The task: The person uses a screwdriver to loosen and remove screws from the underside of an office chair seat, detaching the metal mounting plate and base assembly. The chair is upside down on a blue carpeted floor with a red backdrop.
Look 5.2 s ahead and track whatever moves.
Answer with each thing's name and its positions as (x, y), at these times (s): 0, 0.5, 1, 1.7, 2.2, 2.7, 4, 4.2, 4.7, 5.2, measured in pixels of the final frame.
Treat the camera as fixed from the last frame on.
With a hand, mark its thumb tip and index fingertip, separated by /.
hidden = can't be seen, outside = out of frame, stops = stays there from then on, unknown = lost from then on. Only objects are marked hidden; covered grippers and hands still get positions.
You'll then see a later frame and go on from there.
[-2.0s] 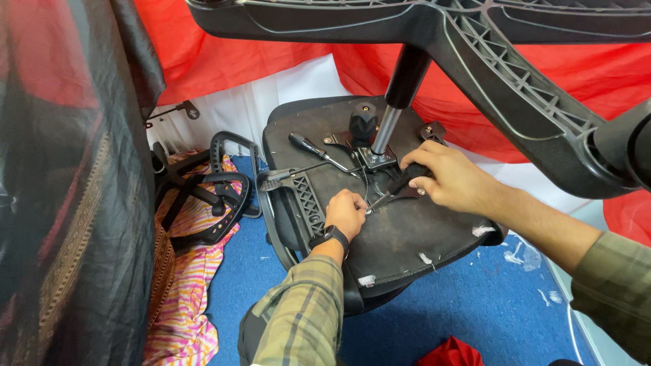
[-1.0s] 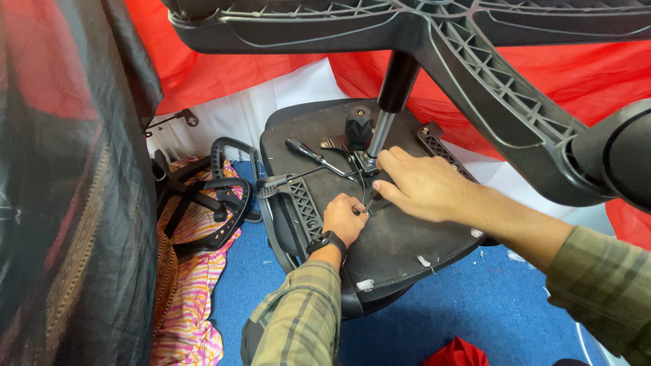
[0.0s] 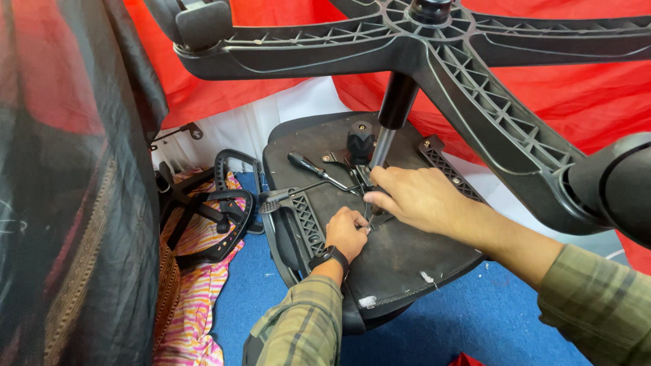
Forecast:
black office chair seat with wheeled base: (368, 193) (368, 193) (368, 193) (368, 193) (363, 193) (352, 191) stops
right hand: (372, 199)/(384, 185) (376, 204)/(393, 184) (378, 190)/(390, 177) (391, 197)/(392, 176) (388, 200)/(388, 178) (383, 197)/(386, 178) (394, 203)/(386, 187) (397, 199)/(389, 182) (401, 203)/(389, 187) (395, 210)/(383, 198)

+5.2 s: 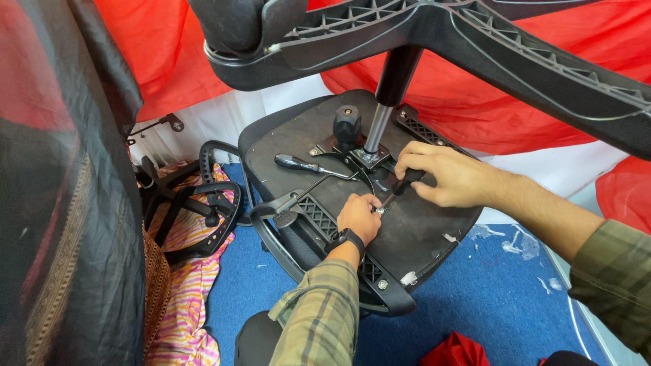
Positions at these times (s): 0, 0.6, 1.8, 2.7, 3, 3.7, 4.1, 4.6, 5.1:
large black-handled screwdriver: (402, 186) (394, 183) (398, 178) (479, 202) (477, 208) (459, 210) (410, 202) (385, 202) (384, 196)
left hand: (379, 215)/(378, 207) (380, 215)/(379, 206) (373, 215)/(370, 203) (400, 250)/(375, 208) (400, 262)/(375, 207) (374, 226)/(363, 206) (340, 217)/(299, 208) (342, 222)/(312, 223) (369, 227)/(337, 227)
right hand: (417, 190)/(404, 179) (392, 179)/(397, 158) (394, 166)/(415, 151) (469, 220)/(466, 209) (463, 222)/(470, 225) (453, 228)/(466, 237) (421, 211)/(431, 198) (397, 204)/(400, 188) (392, 187)/(402, 170)

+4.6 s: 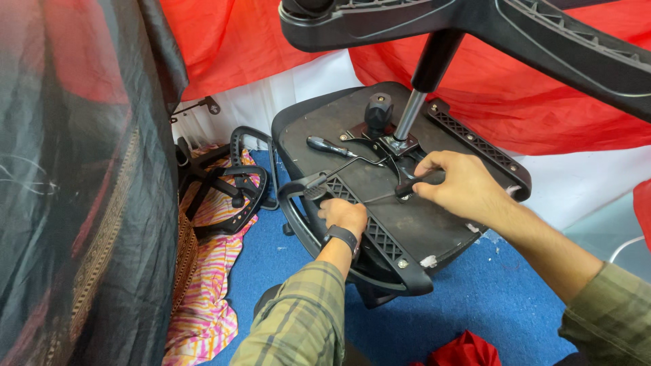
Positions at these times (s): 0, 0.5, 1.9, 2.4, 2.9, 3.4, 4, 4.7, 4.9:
large black-handled screwdriver: (406, 188) (406, 182) (414, 151) (400, 161) (406, 164) stops
black office chair seat with wheeled base: (397, 163) (395, 160) (388, 152) (391, 151) stops
left hand: (359, 209)/(330, 208) (386, 216)/(354, 214) (351, 192)/(336, 186) (362, 197)/(354, 190) (372, 197)/(370, 185) (375, 198)/(371, 185) (376, 198)/(371, 186) (378, 198)/(376, 185) (376, 197)/(376, 184)
right hand: (419, 190)/(422, 176) (415, 174)/(426, 158) (427, 138)/(443, 124) (407, 154)/(419, 141) (406, 149)/(418, 135) (410, 160)/(414, 142) (411, 163)/(415, 144) (401, 156)/(418, 140) (403, 153)/(423, 141)

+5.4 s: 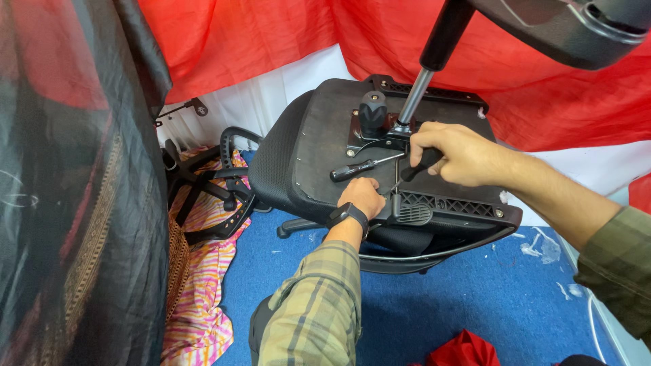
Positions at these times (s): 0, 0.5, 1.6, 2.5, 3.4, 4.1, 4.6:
large black-handled screwdriver: (411, 172) (412, 169) (403, 167) (400, 169) (404, 168) (397, 172) (393, 175)
right hand: (430, 173)/(417, 162) (415, 159)/(432, 153) (411, 170)/(403, 153) (405, 174)/(401, 152) (407, 160)/(416, 145) (400, 175)/(401, 158) (413, 179)/(400, 172)

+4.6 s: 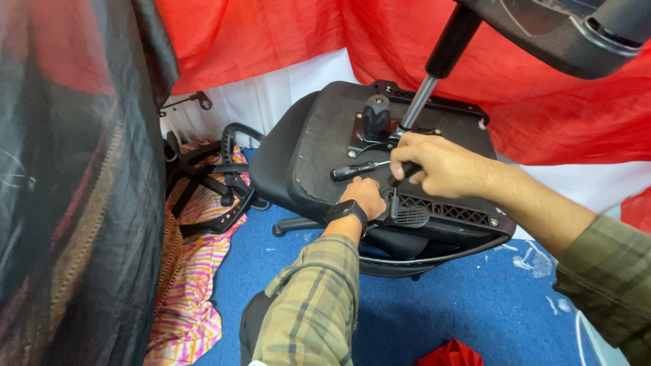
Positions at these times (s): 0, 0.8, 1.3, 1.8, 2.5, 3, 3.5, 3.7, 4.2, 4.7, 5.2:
large black-handled screwdriver: (397, 178) (405, 174) (406, 174) (404, 175) (398, 171) (399, 173) (405, 174) (424, 159) (512, 182) (516, 195) (512, 198)
left hand: (378, 202)/(378, 188) (377, 201)/(378, 185) (376, 201)/(378, 187) (378, 204)/(379, 190) (377, 203)/(379, 187) (376, 202)/(379, 185) (377, 202)/(378, 186) (377, 200)/(376, 186) (435, 206)/(431, 191) (443, 228)/(439, 213) (436, 218)/(429, 211)
right hand: (417, 183)/(404, 176) (410, 169)/(417, 159) (403, 166)/(421, 159) (417, 181)/(413, 165) (407, 173)/(397, 161) (400, 181)/(391, 166) (414, 177)/(407, 160) (441, 155)/(441, 136) (528, 173)/(537, 164) (528, 186)/(541, 179) (523, 189)/(536, 182)

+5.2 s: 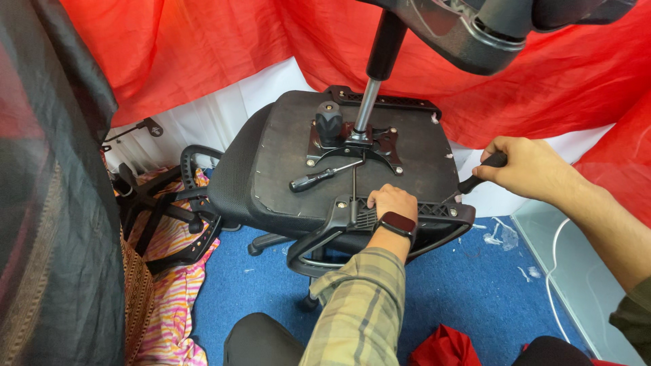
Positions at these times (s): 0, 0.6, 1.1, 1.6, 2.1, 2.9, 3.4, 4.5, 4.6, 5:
large black-handled screwdriver: (471, 183) (468, 195) (467, 199) (466, 202) (467, 204) (464, 202) (470, 204) (469, 202) (468, 200) (457, 183)
left hand: (406, 211)/(399, 204) (388, 216)/(383, 207) (415, 234)/(419, 219) (414, 232)/(421, 223) (415, 237)/(421, 219) (415, 238)/(420, 220) (416, 238)/(421, 219) (413, 232)/(420, 220) (414, 232)/(420, 219) (429, 239)/(417, 222)
right hand: (479, 173)/(490, 164) (477, 184)/(483, 176) (475, 190)/(481, 179) (466, 188)/(485, 179) (468, 193)/(483, 159) (470, 199)/(460, 161) (478, 181)/(500, 181) (480, 190)/(486, 187) (477, 192)/(474, 182) (469, 177)/(465, 163)

